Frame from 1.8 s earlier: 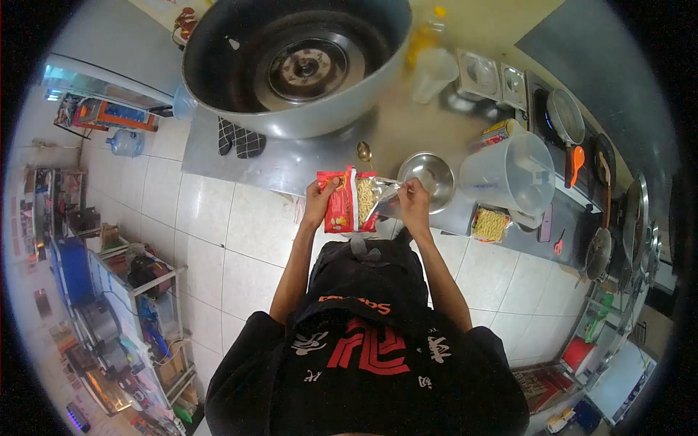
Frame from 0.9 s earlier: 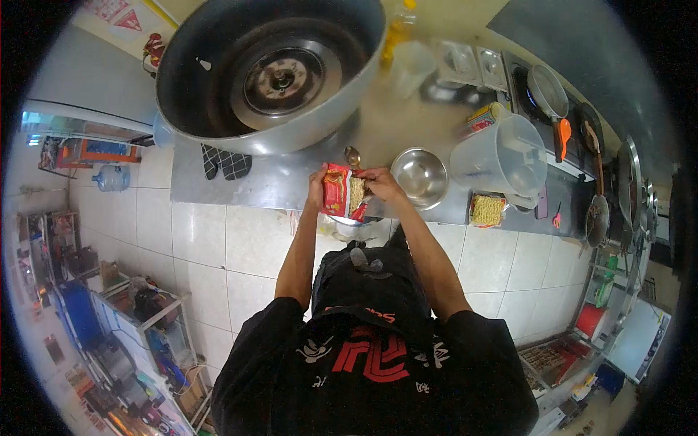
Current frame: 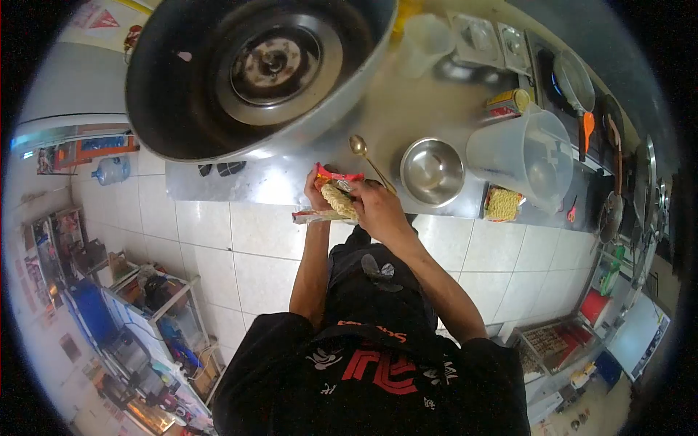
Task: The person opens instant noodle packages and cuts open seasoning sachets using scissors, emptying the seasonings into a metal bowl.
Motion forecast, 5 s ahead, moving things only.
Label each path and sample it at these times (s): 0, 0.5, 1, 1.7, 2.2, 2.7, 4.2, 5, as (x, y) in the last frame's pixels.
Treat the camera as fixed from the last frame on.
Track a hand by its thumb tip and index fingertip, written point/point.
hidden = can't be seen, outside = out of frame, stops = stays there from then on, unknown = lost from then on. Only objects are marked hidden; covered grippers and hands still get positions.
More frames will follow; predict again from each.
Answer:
red instant noodle wrapper: (334, 187) (336, 223) (337, 238) (365, 222) (365, 231) (398, 203) (449, 175) (455, 157)
dry noodle block: (338, 201) (341, 240) (352, 251) (371, 231) (385, 242) (421, 199) (462, 179) (467, 167)
green seasoning sachet: hidden (349, 226) (375, 231) (480, 199) (467, 194) stops
left hand: (309, 167)/(323, 169) (314, 201)/(338, 213) (318, 216)/(338, 222) (331, 183)/(348, 198) (314, 197)/(353, 208) (399, 193)/(381, 173) (429, 156)/(423, 157) (449, 139)/(441, 138)
right hand: (358, 200)/(354, 186) (363, 235)/(358, 222) (407, 236)/(428, 230) (493, 209)/(500, 211) (415, 271)/(432, 229) (428, 210)/(445, 198) (467, 179)/(476, 169) (456, 175)/(466, 162)

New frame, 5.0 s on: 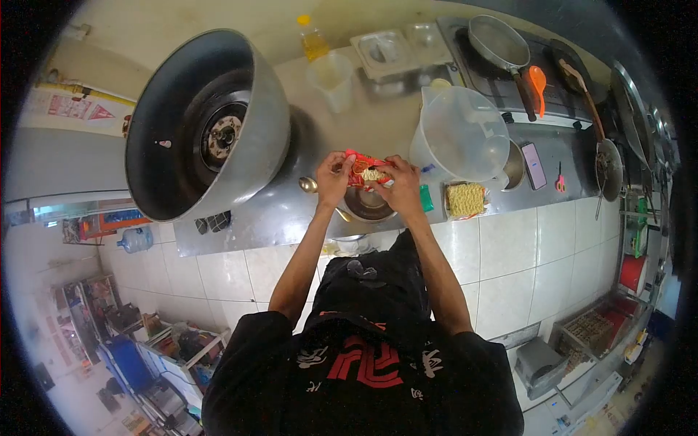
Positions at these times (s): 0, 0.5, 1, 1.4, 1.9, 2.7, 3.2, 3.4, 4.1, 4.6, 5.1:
red instant noodle wrapper: (366, 170) (360, 173) (352, 170) (350, 167) (342, 184) (306, 203) (315, 211) (313, 213) stops
dry noodle block: (372, 175) (381, 193) (388, 198) (409, 193) (405, 196) (300, 217) (311, 219) stops
green seasoning sachet: (425, 198) (425, 198) (425, 198) (425, 198) (425, 198) (425, 198) (418, 200) (420, 198) (401, 221) (355, 247) (412, 222)
left hand: (354, 157)/(350, 158) (335, 159)/(334, 159) (323, 165)/(319, 162) (326, 167)/(322, 165) (301, 180)/(304, 182) (272, 218)/(277, 216) (299, 228)/(279, 220) (307, 232)/(294, 218) (404, 225)/(402, 218) (358, 252)/(355, 245) (430, 230)/(426, 216)
right hand: (373, 185)/(379, 170) (392, 210)/(391, 194) (403, 217)/(403, 200) (420, 211)/(426, 201) (425, 204)/(427, 200) (307, 219)/(311, 216) (408, 216)/(420, 205) (416, 211)/(425, 199) (435, 215)/(429, 222) (420, 265)/(423, 260) (539, 227)/(541, 223)

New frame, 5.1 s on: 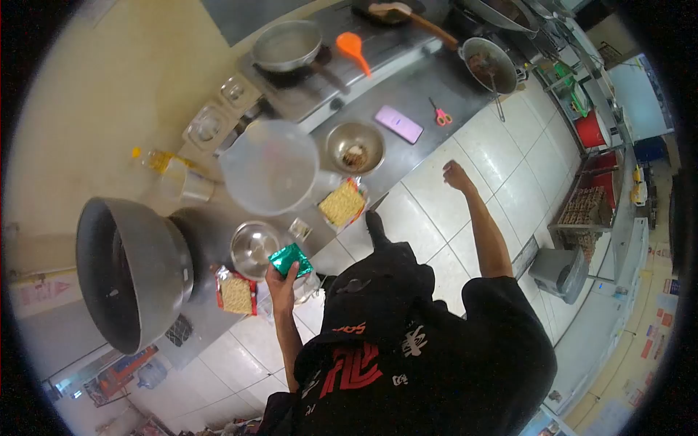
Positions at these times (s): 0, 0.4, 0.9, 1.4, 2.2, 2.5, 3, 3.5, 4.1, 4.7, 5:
green seasoning sachet: (290, 262) (344, 239) (301, 235) (234, 284) (229, 274) (233, 269) (236, 251) (213, 261) (220, 253) (251, 259) (250, 254)
pink-handled scissors: (441, 114) (439, 114) (438, 156) (301, 265) (269, 277) (265, 277) (259, 266) (241, 269) (247, 257) (265, 266) (263, 260)
left hand: (298, 263)/(289, 254) (349, 241)/(332, 233) (304, 232)/(295, 229) (243, 285)/(230, 283) (236, 280)/(226, 278) (239, 278)/(231, 273) (241, 270)/(234, 255) (220, 283)/(210, 266) (228, 275)/(216, 259) (256, 277)/(246, 266) (255, 270)/(245, 260)
right hand: (442, 174)/(442, 168) (439, 118)/(446, 116) (441, 163)/(437, 158) (305, 274)/(303, 262) (271, 286)/(274, 277) (267, 286)/(272, 276) (266, 279)/(266, 264) (249, 283)/(247, 271) (251, 270)/(252, 259) (267, 273)/(278, 267) (264, 267)/(274, 262)

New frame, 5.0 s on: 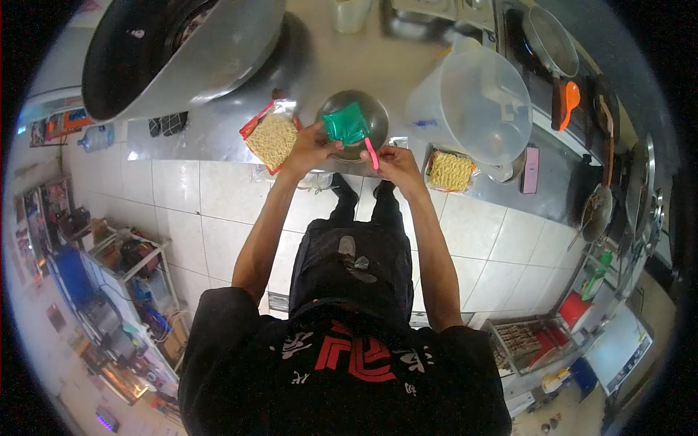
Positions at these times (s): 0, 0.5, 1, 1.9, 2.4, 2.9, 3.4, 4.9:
pink-handled scissors: (371, 150) (371, 143) (366, 140) (393, 159) (408, 168) (407, 159) stops
left hand: (342, 145)/(337, 124) (337, 139)/(334, 120) (337, 143)/(336, 125) (332, 131)/(334, 112) (339, 128)/(340, 113) (341, 130)/(342, 121) (341, 134)/(346, 125) (344, 139)/(346, 152)
right hand: (363, 157)/(372, 161) (365, 149)/(375, 154) (359, 145)/(371, 152) (389, 165)/(403, 163) (403, 173)/(409, 177) (405, 165)/(412, 167) (373, 135)/(346, 148) (353, 142)/(347, 147)

